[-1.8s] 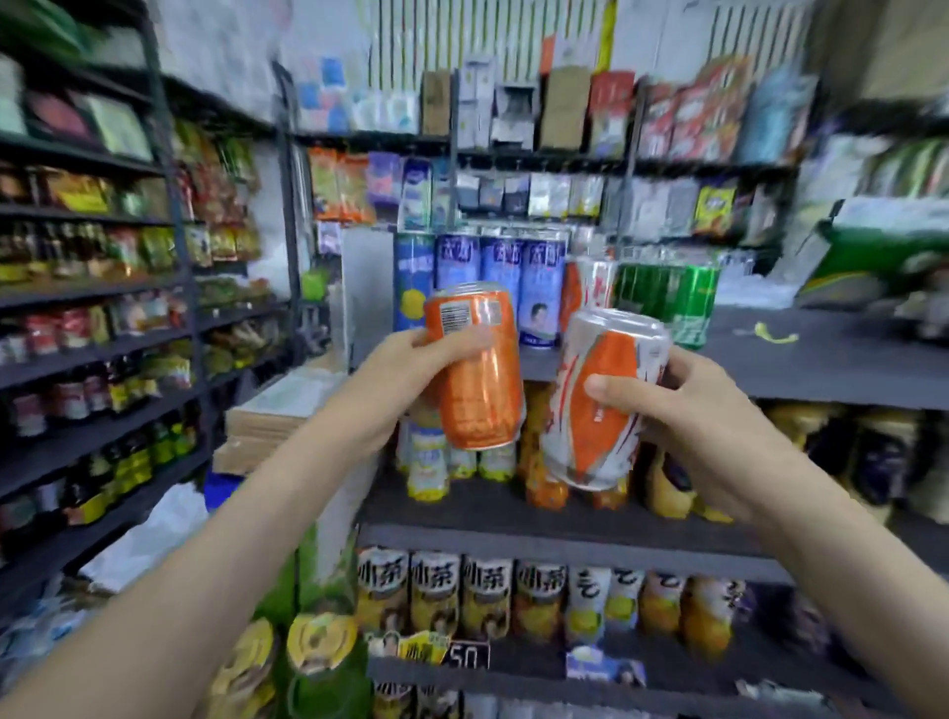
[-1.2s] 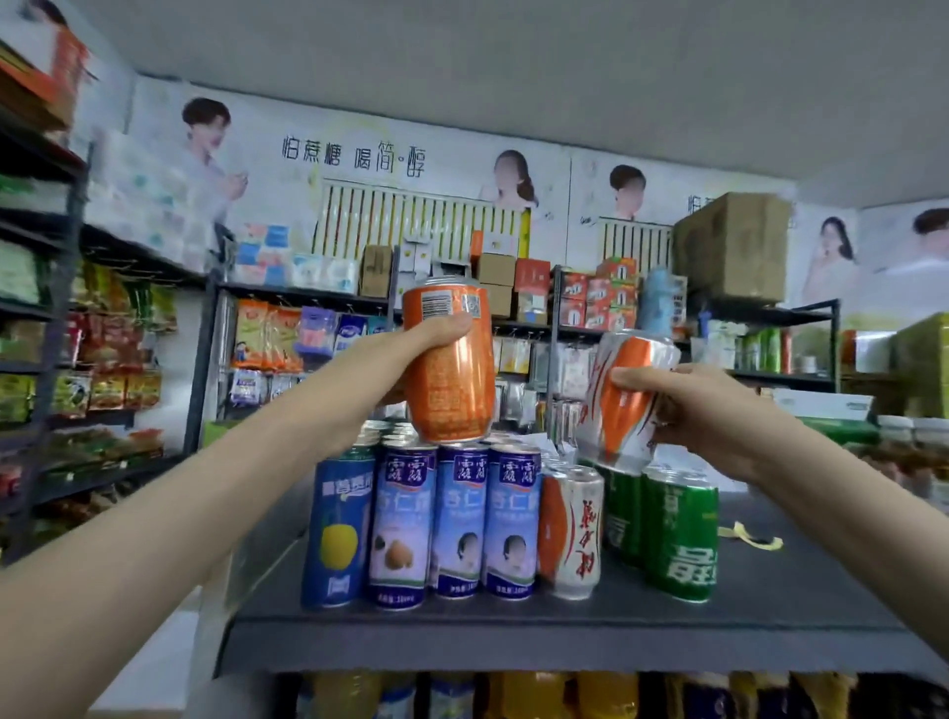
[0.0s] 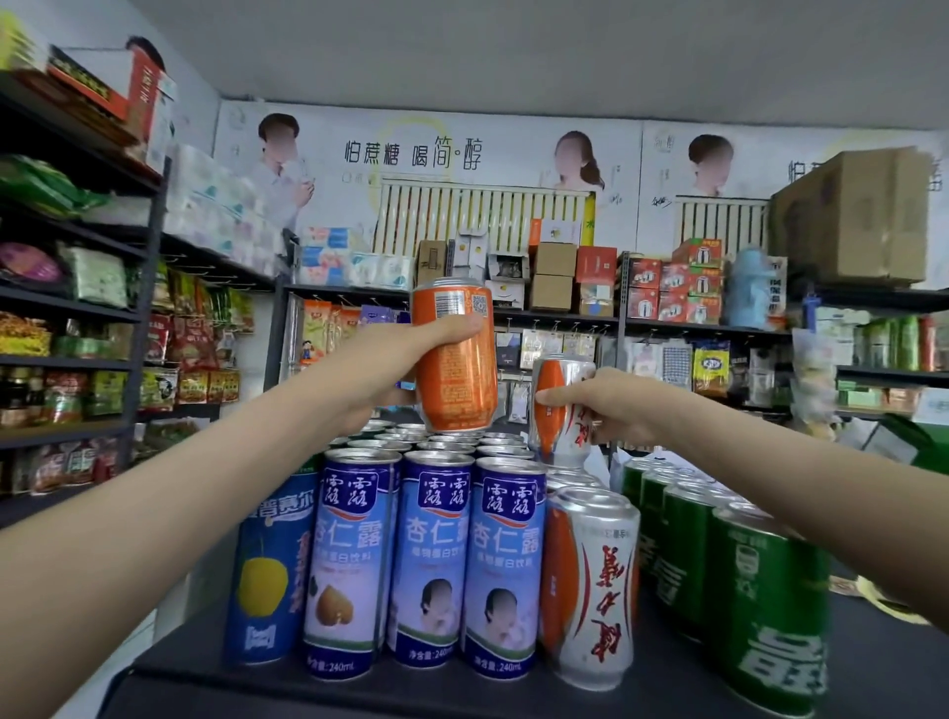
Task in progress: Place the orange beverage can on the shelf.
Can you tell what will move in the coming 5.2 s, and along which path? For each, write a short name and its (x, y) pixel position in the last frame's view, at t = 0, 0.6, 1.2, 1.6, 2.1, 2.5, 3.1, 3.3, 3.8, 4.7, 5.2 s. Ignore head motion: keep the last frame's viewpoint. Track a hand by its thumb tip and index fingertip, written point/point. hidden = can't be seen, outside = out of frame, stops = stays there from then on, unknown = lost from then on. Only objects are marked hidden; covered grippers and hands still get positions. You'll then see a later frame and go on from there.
orange and silver beverage can: (454, 357) (482, 371) (570, 334) (569, 314) (581, 344) (572, 354) (575, 364) (590, 395) (580, 415) (576, 407) (577, 405)
orange and silver beverage can: (564, 411) (561, 411) (518, 423) stops
left hand: (483, 328)/(466, 335) (518, 342)/(498, 348) (603, 373)/(573, 322) (609, 364)/(535, 295) (591, 409)/(554, 299) (591, 425)/(532, 309) (586, 442)/(549, 344) (549, 491)/(528, 420) (549, 487)/(525, 435) (530, 500)/(495, 474) (539, 516)/(503, 475)
right hand: (529, 404)/(543, 398) (540, 375)/(586, 353) (562, 274)/(567, 277) (548, 301)/(543, 320) (562, 316)/(540, 320) (564, 337)/(556, 334) (547, 355)/(555, 357) (559, 390)/(580, 370) (544, 411)/(565, 396) (533, 445)/(574, 415) (575, 448)/(620, 425)

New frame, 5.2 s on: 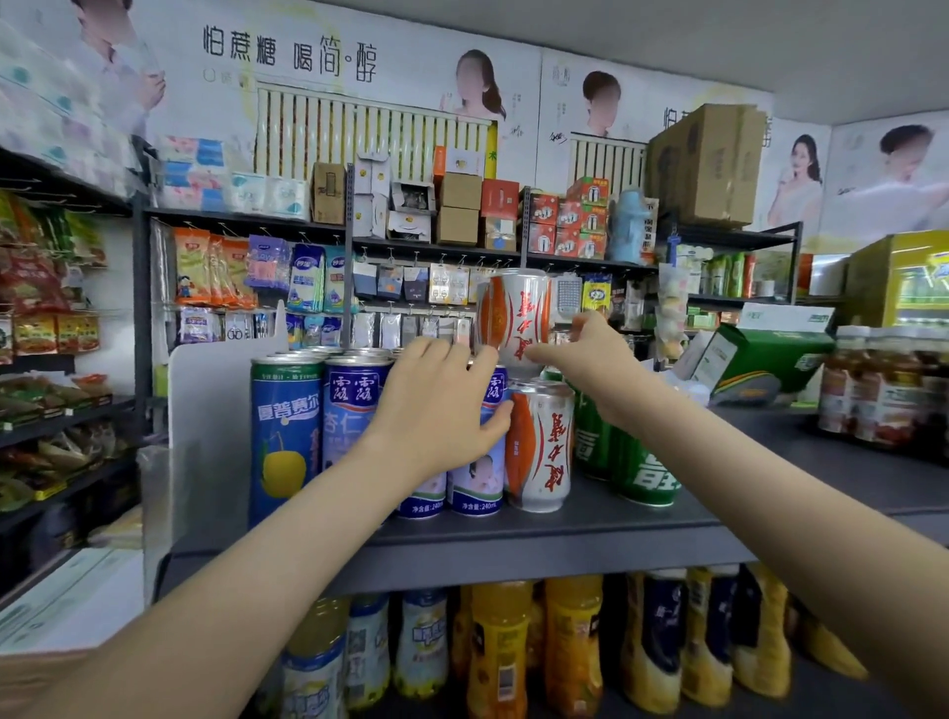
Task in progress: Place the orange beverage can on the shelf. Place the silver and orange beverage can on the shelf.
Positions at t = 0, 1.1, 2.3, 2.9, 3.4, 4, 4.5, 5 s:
orange and silver beverage can: hidden hidden hidden hidden outside (644, 352) (551, 320) (543, 320)

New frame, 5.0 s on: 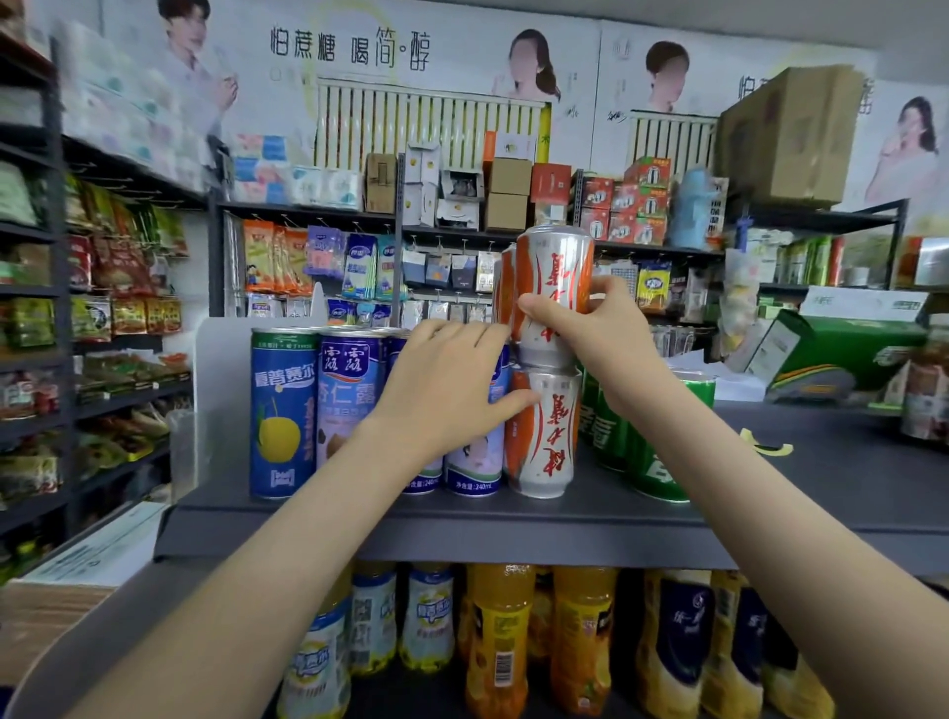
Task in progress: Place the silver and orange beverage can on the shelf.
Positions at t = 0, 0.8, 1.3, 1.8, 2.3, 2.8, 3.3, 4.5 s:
green soda can: (670, 442) (670, 442) (670, 442) (673, 436) (665, 435) (659, 433) (626, 432) (636, 432)
green soda can: (611, 427) (611, 427) (611, 427) (611, 427) (611, 427) (611, 427) (637, 364) hidden
green soda can: hidden hidden (597, 373) (597, 373) (597, 373) (597, 373) (597, 373) (609, 399)
left hand: (543, 384)/(511, 321) (546, 386)/(511, 309) (595, 485)/(609, 406) (602, 464)/(615, 392) (621, 437)/(626, 367) (600, 444)/(605, 370) (609, 438)/(614, 359) (635, 437)/(625, 361)
right hand: (520, 298)/(570, 277) (529, 329)/(578, 286) (691, 406)/(732, 338) (661, 475)/(651, 404) (669, 466)/(648, 408) (671, 473)/(613, 410) (625, 469)/(603, 376) (610, 430)/(605, 343)

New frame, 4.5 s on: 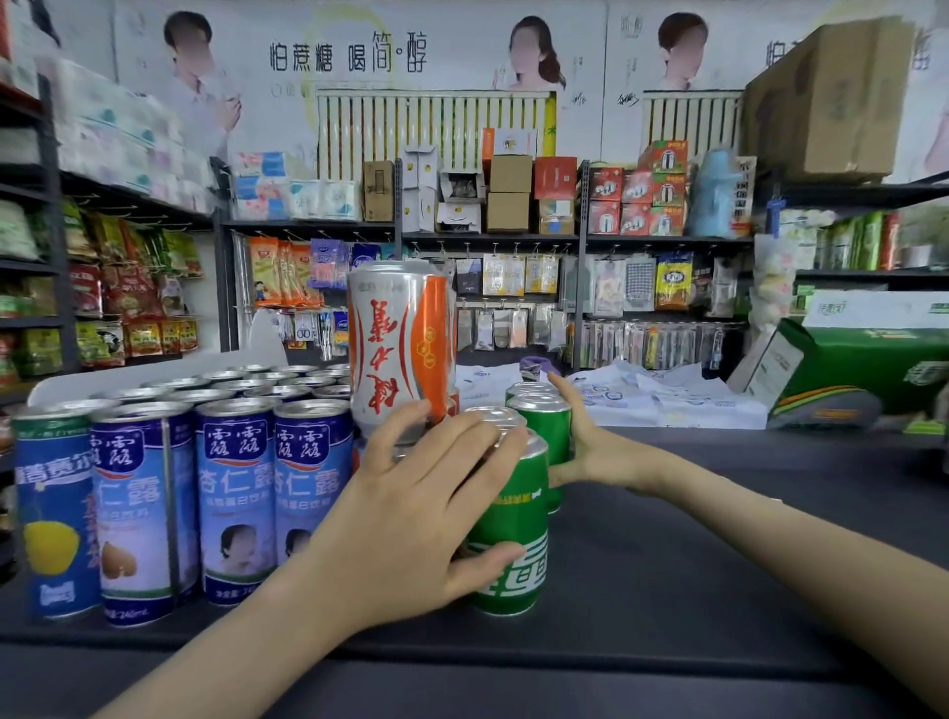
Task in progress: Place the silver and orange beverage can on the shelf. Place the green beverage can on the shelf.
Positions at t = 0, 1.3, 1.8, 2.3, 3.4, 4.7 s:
green soda can: (507, 526) (503, 527) (496, 523) (487, 521) stops
green soda can: (541, 448) (498, 405) hidden hidden hidden hidden
left hand: (512, 529)/(503, 427) (515, 533)/(501, 430) (476, 536)/(483, 435) (429, 615)/(441, 497) unknown
right hand: (537, 489)/(542, 376) (514, 490)/(531, 378) (541, 573)/(533, 426) (471, 570)/(557, 441) unknown

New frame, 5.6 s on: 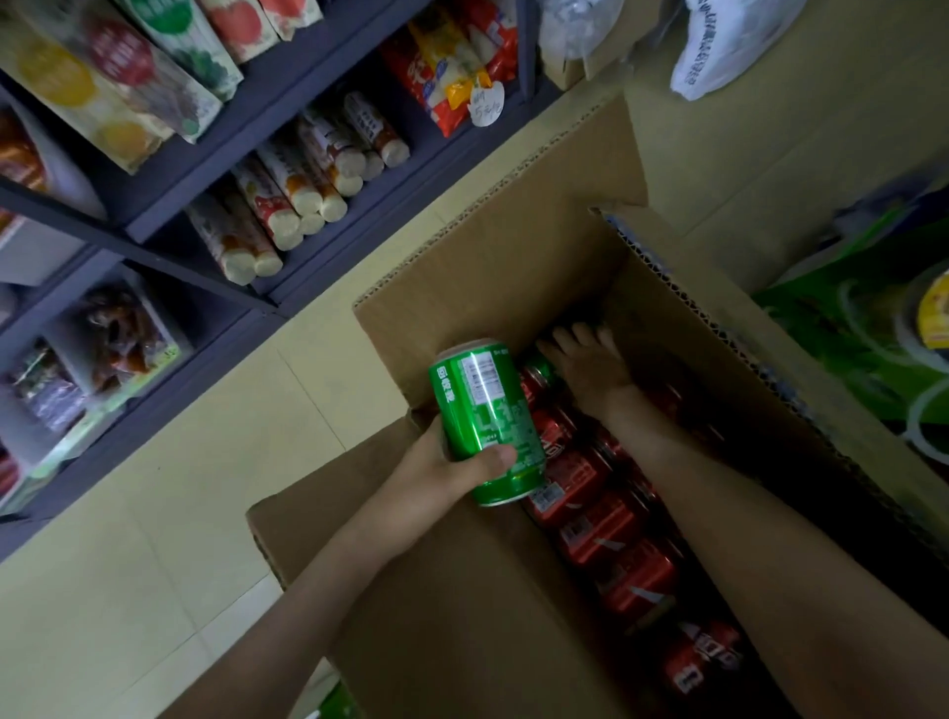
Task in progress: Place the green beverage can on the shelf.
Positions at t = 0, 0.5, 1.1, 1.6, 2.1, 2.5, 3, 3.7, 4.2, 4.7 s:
green soda can: (488, 422) (529, 455) hidden hidden hidden hidden hidden hidden hidden hidden
green soda can: (552, 363) (599, 389) hidden hidden hidden hidden hidden hidden hidden hidden
left hand: (520, 460)/(510, 408) (581, 506)/(544, 439) unknown
right hand: (564, 383)/(542, 334) (595, 427)/(612, 353) unknown

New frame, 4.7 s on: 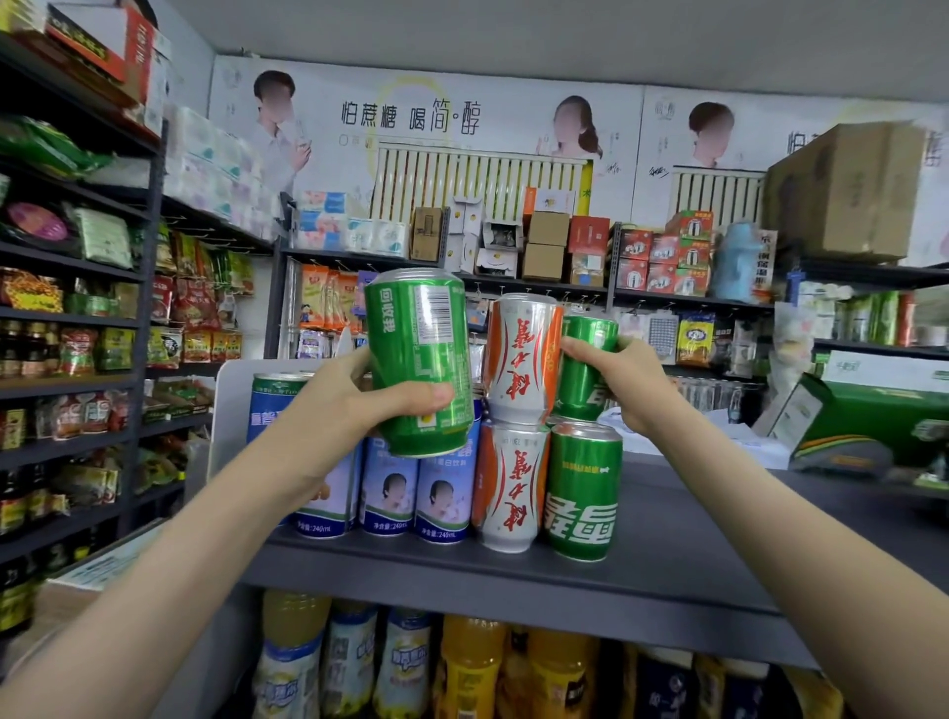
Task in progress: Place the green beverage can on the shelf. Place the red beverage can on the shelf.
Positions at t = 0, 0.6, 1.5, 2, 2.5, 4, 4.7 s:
green soda can: (420, 362) (418, 370) (650, 349) (606, 364) (593, 366) hidden hidden
left hand: (449, 400)/(449, 358) (453, 414)/(450, 367) (620, 378)/(572, 315) (553, 343)/(521, 263) (544, 357)/(520, 279) unknown
right hand: (560, 344)/(574, 342) (554, 347)/(568, 341) (628, 355)/(627, 330) (580, 360)/(615, 346) (570, 359)/(614, 337) unknown

